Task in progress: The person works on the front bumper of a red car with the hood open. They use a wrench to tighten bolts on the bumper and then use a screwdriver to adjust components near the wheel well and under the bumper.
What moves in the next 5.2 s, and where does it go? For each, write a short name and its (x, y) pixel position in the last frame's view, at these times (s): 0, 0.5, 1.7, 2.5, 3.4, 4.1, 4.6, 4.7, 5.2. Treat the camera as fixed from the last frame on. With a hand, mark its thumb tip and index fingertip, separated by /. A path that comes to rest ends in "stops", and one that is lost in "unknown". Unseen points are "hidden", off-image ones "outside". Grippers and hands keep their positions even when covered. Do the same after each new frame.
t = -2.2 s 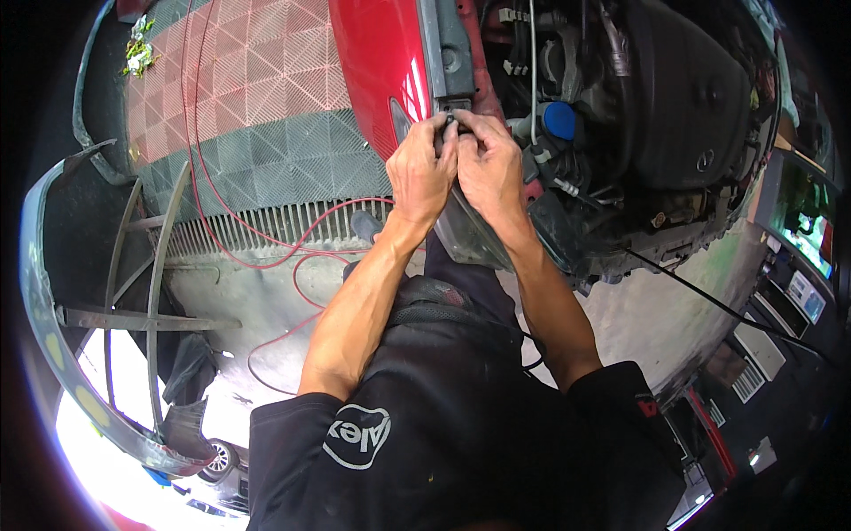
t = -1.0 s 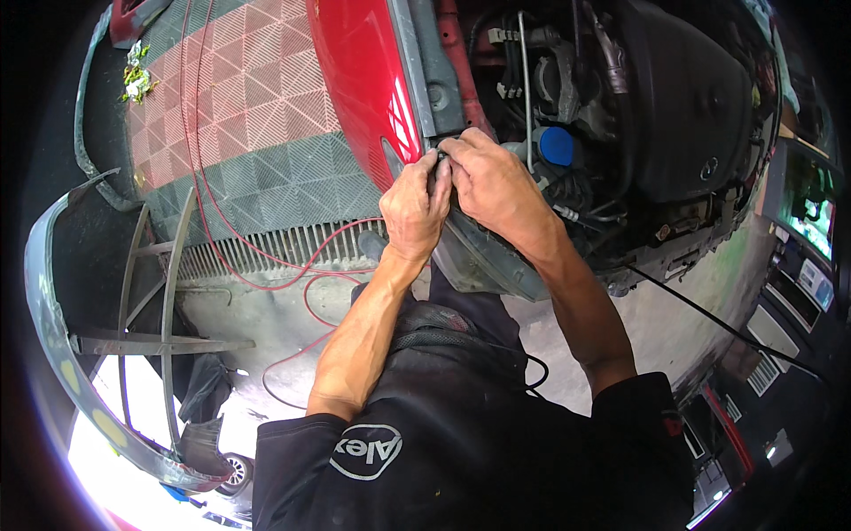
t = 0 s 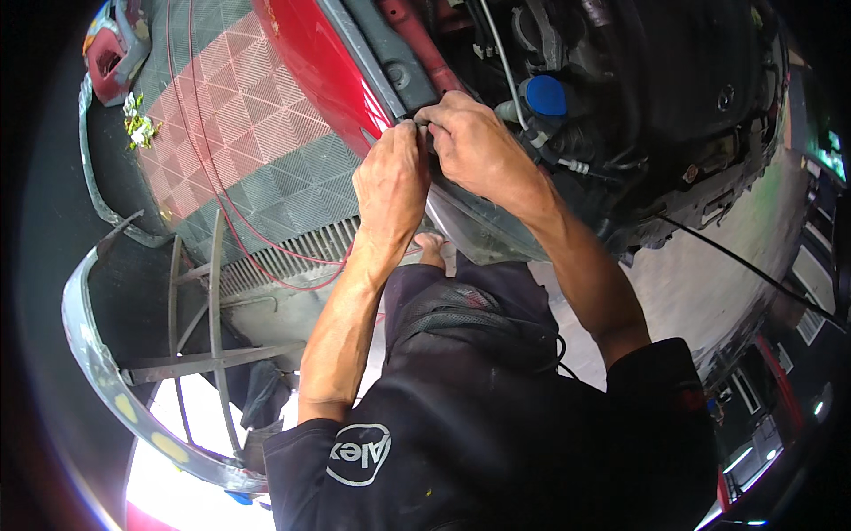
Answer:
small black fastener clip: (419, 126) (402, 134) (429, 120) (424, 135) hidden hidden hidden hidden hidden
small dark bolts: hidden hidden hidden hidden (422, 269) (419, 280) (467, 286) (464, 291) (464, 313)
left hand: (424, 139)/(413, 140) (415, 136)/(404, 136) (418, 200)/(405, 195) (419, 129)/(383, 132) (406, 257)/(418, 234) (397, 282)/(414, 259) (414, 292)/(433, 278) (417, 300)/(435, 285) (450, 315)/(457, 304)
right hand: (441, 128)/(424, 116) (434, 137)/(413, 120) (433, 122)/(456, 118) (472, 89)/(474, 97) (417, 283)/(409, 262) (417, 293)/(415, 276) (464, 289)/(469, 278) (461, 300)/(465, 286) (459, 323)/(462, 306)

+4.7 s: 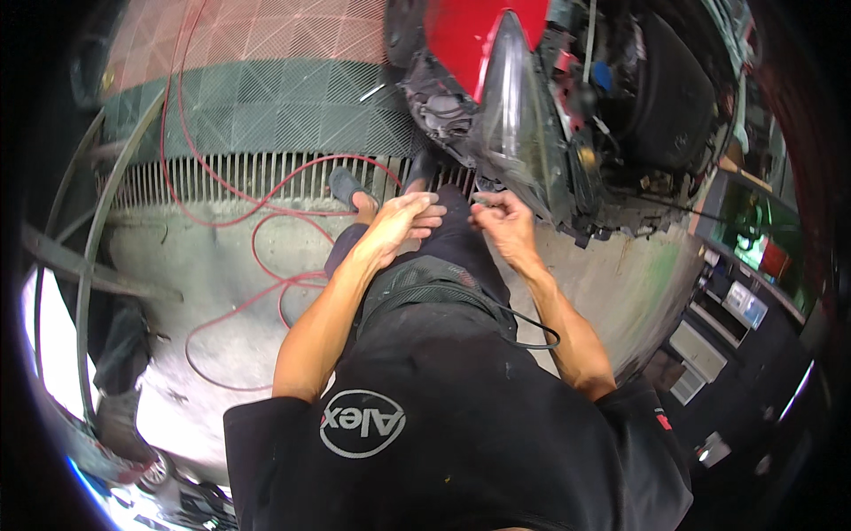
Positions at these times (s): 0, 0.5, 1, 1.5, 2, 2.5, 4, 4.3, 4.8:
small dark bolts: (480, 200) (466, 228) hidden hidden hidden hidden hidden hidden hidden
left hand: (426, 196)/(435, 197) (456, 223)/(455, 221) (430, 228)/(428, 230) (538, 305)/(532, 299) (639, 477)/(640, 484) (679, 405)/(676, 416) (693, 204)/(691, 204) (675, 182)/(671, 181) (654, 164)/(651, 158)
right hand: (476, 208)/(478, 198) (462, 237)/(466, 221) (490, 279)/(484, 280) (427, 364)/(424, 364) (441, 393)/(438, 391) (509, 381)/(504, 380) (693, 242)/(690, 242) (687, 207)/(684, 206) (654, 162)/(651, 164)

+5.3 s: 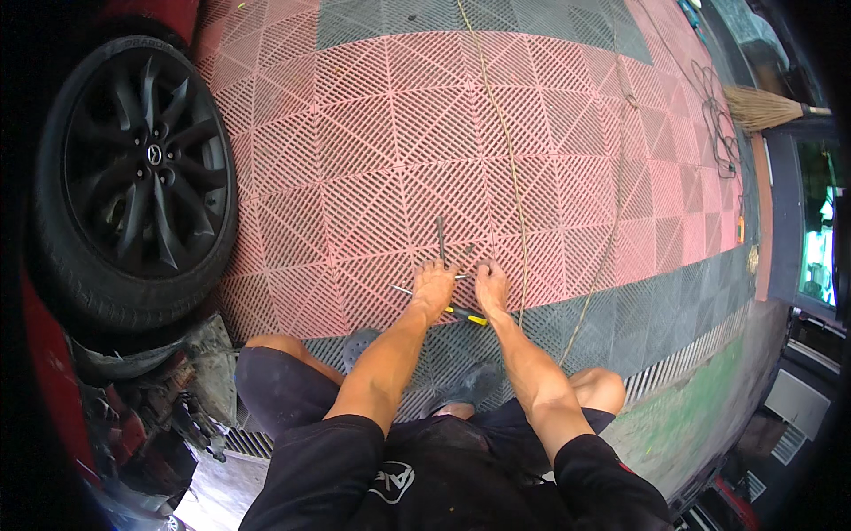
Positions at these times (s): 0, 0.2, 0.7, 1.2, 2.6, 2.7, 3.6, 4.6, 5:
metal T-handle socket wrench: (443, 252) (433, 256) (433, 255) (440, 269) (454, 331) (462, 378) outside outside outside
left hand: (445, 284)/(450, 274) (433, 288)/(437, 277) (439, 284)/(431, 268) (457, 298)/(452, 289) (464, 355)/(459, 343) (455, 393)/(454, 377) outside outside outside
right hand: (481, 263)/(481, 264) (465, 255)/(472, 257) (468, 241)/(480, 255) (495, 236)/(495, 253) (511, 312)/(510, 329) (506, 355)/(509, 374) unknown

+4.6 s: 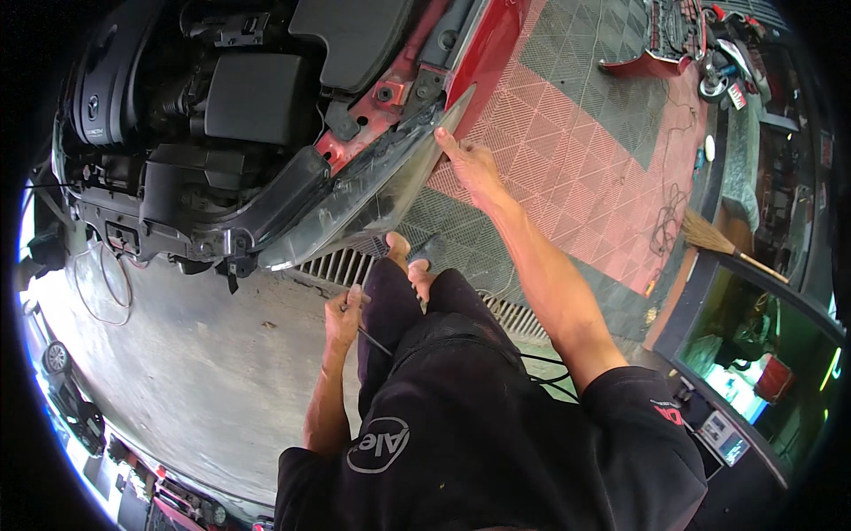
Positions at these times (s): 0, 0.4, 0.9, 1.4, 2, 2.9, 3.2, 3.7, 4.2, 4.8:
metal T-handle socket wrench: (366, 332) (329, 323) (322, 320) (303, 307) (303, 326) (304, 354) (303, 374) (284, 390) (284, 394) (285, 384)
left hand: (355, 287)/(361, 305) (300, 288)/(328, 284) (329, 280)/(334, 278) (307, 268)/(307, 287) (303, 269)/(312, 283) (296, 320)/(310, 324) (281, 350)/(301, 350) (261, 380)/(281, 370) (266, 396)/(283, 388) (274, 383)/(286, 380)
right hand: (438, 136)/(447, 165) (406, 217)/(422, 214) (408, 216)/(397, 220) (394, 201)/(381, 201) (390, 207)/(383, 207) (472, 258)/(462, 250) (472, 293)/(466, 283) (431, 325)/(424, 311) (389, 351)/(384, 350) (405, 352)/(405, 354)

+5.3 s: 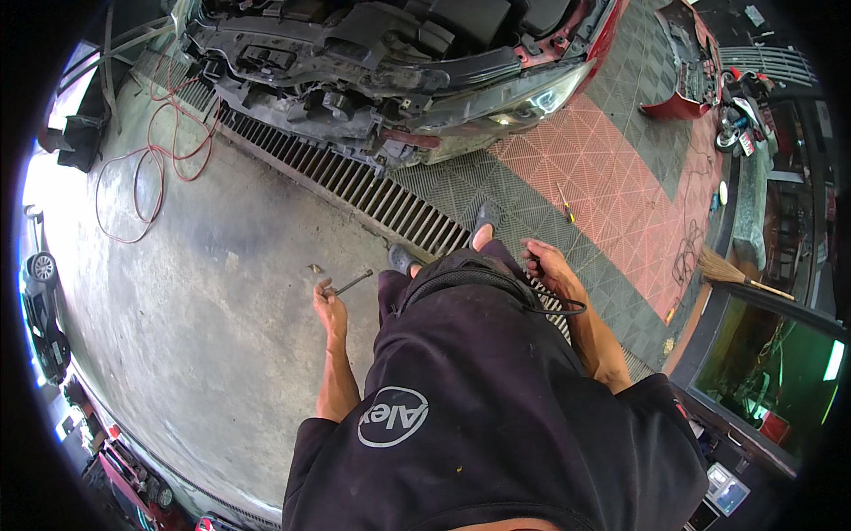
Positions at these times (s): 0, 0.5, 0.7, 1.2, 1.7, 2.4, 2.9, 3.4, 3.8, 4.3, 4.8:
metal T-handle socket wrench: (346, 285) (330, 292) (358, 273) (399, 208) (369, 151) (417, 120) (410, 123) (370, 124) (364, 120) (346, 96) (379, 105)
left hand: (328, 293)/(328, 279) (322, 255)/(332, 249) (361, 230)/(369, 221) (376, 172)/(406, 176) (376, 150)/(373, 150) (390, 128)/(386, 121) (397, 120)/(393, 121) (371, 111)/(374, 114) (366, 105)/(367, 106) (364, 92)/(342, 97) (395, 106)/(382, 97)
right hand: (531, 242)/(522, 242) (533, 235)/(521, 247) (540, 224)/(523, 240) (564, 144)/(544, 160) (541, 126)/(534, 135) (522, 157)/(522, 157) (523, 156)/(517, 158) (519, 149)/(507, 148) (516, 152)/(501, 148) (508, 153)/(494, 160) (514, 146)/(499, 145)

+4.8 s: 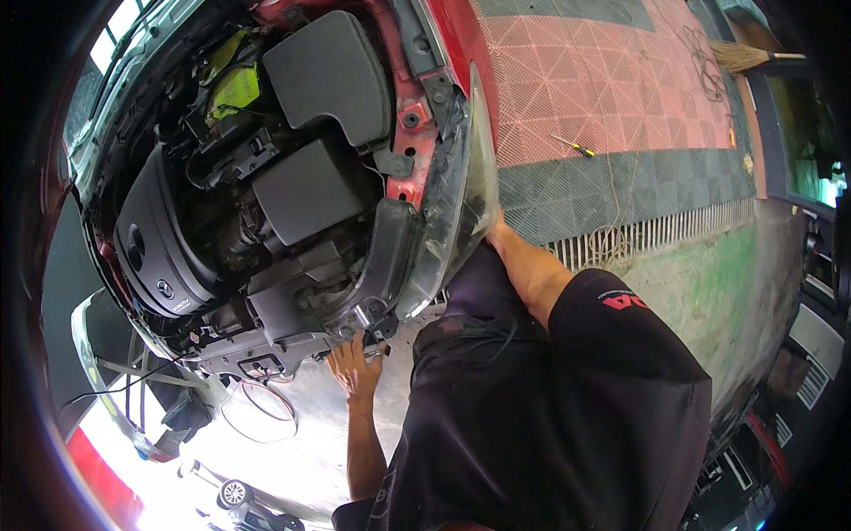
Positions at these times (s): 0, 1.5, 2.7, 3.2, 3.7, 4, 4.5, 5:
metal T-handle socket wrench: (364, 353) (367, 348) (369, 343) (369, 340) (356, 337) (353, 339) (355, 352) (373, 346)
left hand: (374, 340)/(357, 337) (355, 346)/(363, 344) (354, 340)/(364, 336) (349, 337)/(362, 332) (340, 334)/(354, 332) (354, 352)/(353, 346) (364, 350)/(349, 345) (355, 347)/(362, 348)

